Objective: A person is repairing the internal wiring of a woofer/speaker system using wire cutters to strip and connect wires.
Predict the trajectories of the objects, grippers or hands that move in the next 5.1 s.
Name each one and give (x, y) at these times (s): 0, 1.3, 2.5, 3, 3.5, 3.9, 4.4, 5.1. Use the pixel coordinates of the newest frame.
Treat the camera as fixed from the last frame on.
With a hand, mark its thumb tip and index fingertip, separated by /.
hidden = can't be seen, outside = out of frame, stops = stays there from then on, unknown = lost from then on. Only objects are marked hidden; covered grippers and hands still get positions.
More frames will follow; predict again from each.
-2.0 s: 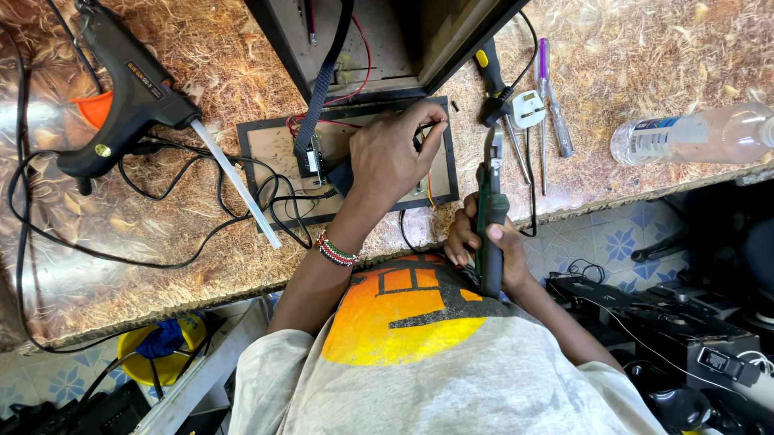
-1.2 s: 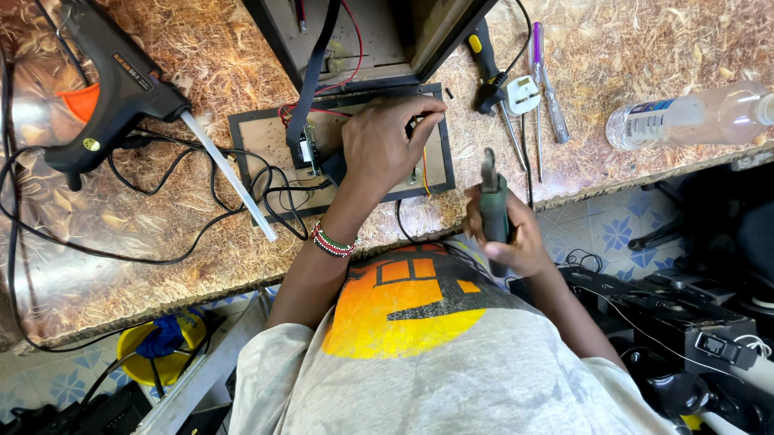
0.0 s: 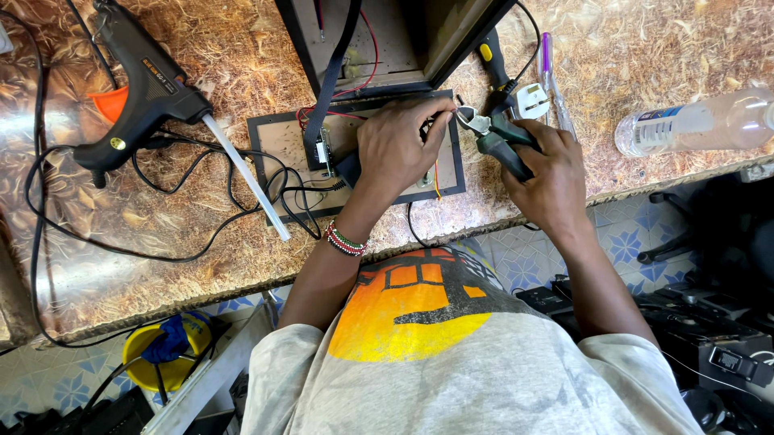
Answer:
right hand: (505, 158)/(509, 154) (470, 184)/(469, 173) (489, 165)/(504, 166) (497, 164)/(513, 167) (502, 169)/(511, 166) (500, 166)/(516, 163) (504, 159)/(516, 160) (474, 177)/(481, 169)

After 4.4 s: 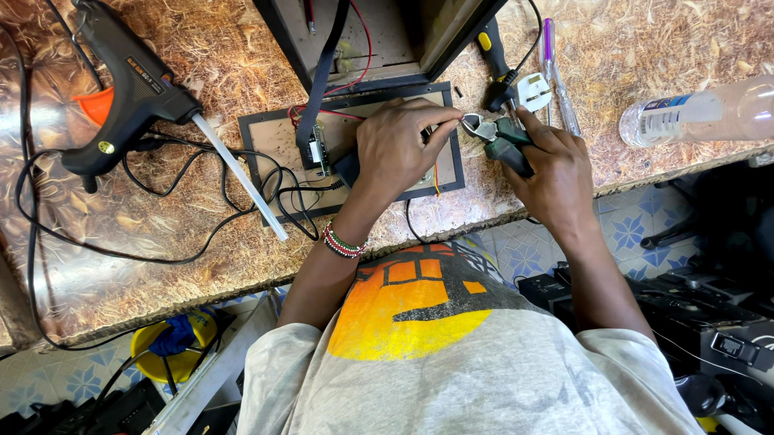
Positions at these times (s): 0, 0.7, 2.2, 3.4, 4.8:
green-handled wire cutters: (503, 143) (492, 148) (500, 143) (522, 141) (535, 163)
left hand: (453, 118)/(462, 114) (443, 115)/(457, 108) (454, 119)/(451, 114) (439, 110)/(436, 118) (444, 103)/(443, 104)
right hand: (505, 155)/(518, 156) (474, 175)/(481, 166) (497, 158)/(510, 158) (509, 164)/(500, 155) (451, 121)/(451, 119)

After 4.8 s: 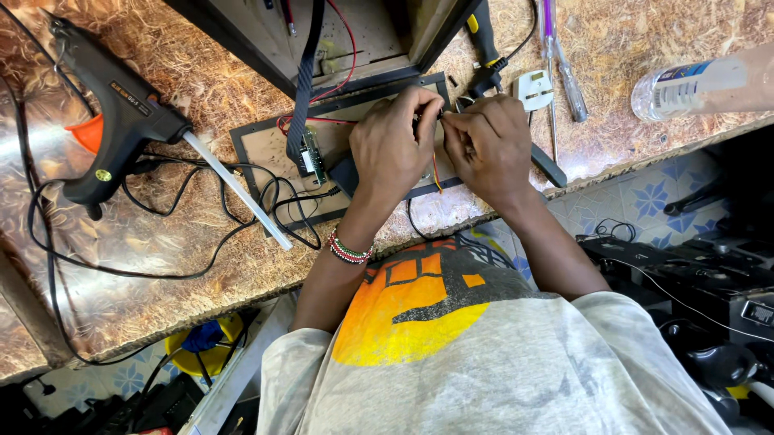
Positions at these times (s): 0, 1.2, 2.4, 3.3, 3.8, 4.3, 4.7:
green-handled wire cutters: (536, 157) (496, 144) (506, 171) (508, 171) (510, 169) (507, 176) (513, 172)
small white connector with wire stub: hidden (412, 124) (470, 141) (472, 141) (475, 146) (474, 138) (457, 135)
left hand: (434, 102)/(434, 101) (428, 151)/(428, 135) (445, 157)/(454, 143) (447, 156)/(460, 144) (450, 160)/(462, 145) (441, 155)/(460, 146) (445, 154)/(449, 138)
right hand: (444, 118)/(444, 116) (494, 169)/(514, 155) (505, 183)/(520, 179) (503, 184)/(518, 178) (505, 175)/(519, 168) (492, 186)/(509, 188) (495, 187)/(511, 188)

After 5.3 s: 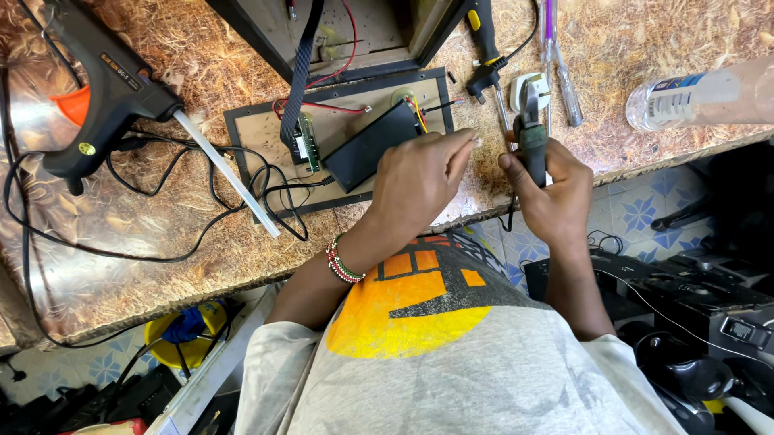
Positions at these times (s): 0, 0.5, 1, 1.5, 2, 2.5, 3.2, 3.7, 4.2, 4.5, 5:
green-handled wire cutters: (532, 143) (520, 144) (533, 146) (539, 150) (557, 161) (552, 164) (553, 163) (551, 162) (551, 157) stops
left hand: (468, 146)/(480, 130) (435, 139)/(442, 126) (424, 161)/(414, 142) (446, 165)/(461, 164) (455, 174)/(462, 166) (458, 176)/(465, 167) (460, 173)/(468, 164) stops
right hand: (502, 152)/(505, 155) (492, 155)/(501, 156) (508, 157)/(518, 166) (541, 151)/(543, 142) (580, 148)/(597, 170) (578, 151)/(596, 155) (580, 145)/(592, 129) (584, 148)/(602, 149) (590, 141)/(607, 156) (590, 130)/(604, 138) (595, 125)/(602, 156)

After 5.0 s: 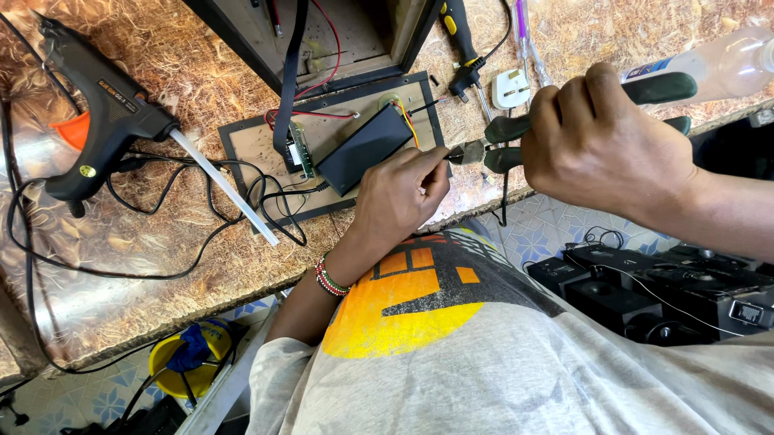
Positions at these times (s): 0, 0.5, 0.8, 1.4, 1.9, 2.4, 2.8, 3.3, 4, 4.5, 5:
green-handled wire cutters: (522, 141) (509, 143) (496, 152) (480, 148) (472, 141) (528, 155) (536, 149) (537, 151) (538, 147) (534, 149) (531, 148)
long thin black cable: hidden (407, 228) (396, 214) (400, 221) (405, 226) (410, 232) stops
left hand: (440, 166)/(448, 158) (427, 154)/(440, 174) (403, 151)/(431, 155) (424, 161)/(439, 143) (432, 156)/(437, 139) (441, 155)/(448, 145) (445, 152)/(454, 142) stops
right hand: (564, 110)/(574, 138) (514, 151)/(541, 143) (497, 165)/(505, 151) (476, 173)/(486, 163) (467, 165)/(480, 146) (544, 181)/(563, 167) (565, 158)/(566, 159) (565, 151)/(568, 154) (564, 154)/(566, 154) (564, 143)/(583, 170) (560, 146)/(579, 171)

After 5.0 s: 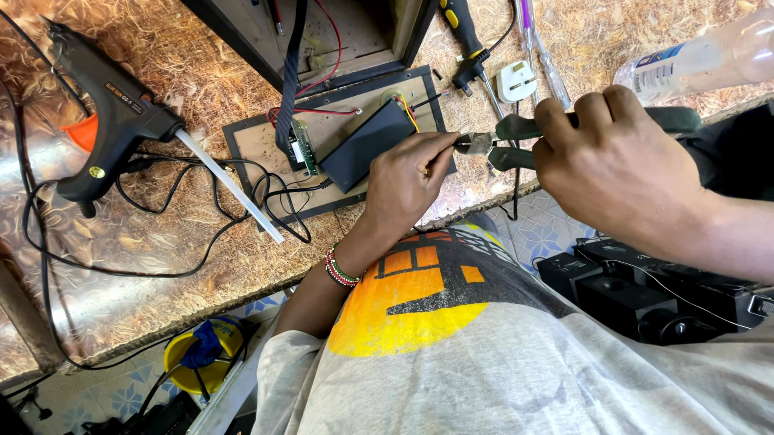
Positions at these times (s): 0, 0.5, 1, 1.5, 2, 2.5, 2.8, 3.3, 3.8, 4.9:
green-handled wire cutters: (535, 141) (536, 129) (479, 137) (473, 116) stops
long thin black cable: (417, 228) (414, 226) (400, 219) stops
left hand: (449, 151)/(458, 136) (457, 158)/(452, 146) (430, 161)/(439, 139) (427, 160)/(428, 153) (416, 153)/(424, 147) (410, 145)/(422, 177) (419, 154)/(427, 179) (410, 151)/(421, 180) (409, 150)/(420, 172) (412, 158)/(424, 172)
right hand: (566, 139)/(585, 164) (546, 155)/(576, 134) (470, 161)/(490, 149) (436, 156)/(421, 146) (438, 142)/(438, 144) (432, 148)/(431, 147) (433, 146)/(431, 149) (444, 138)/(433, 136) (428, 150)/(421, 148) (424, 147)/(415, 146)

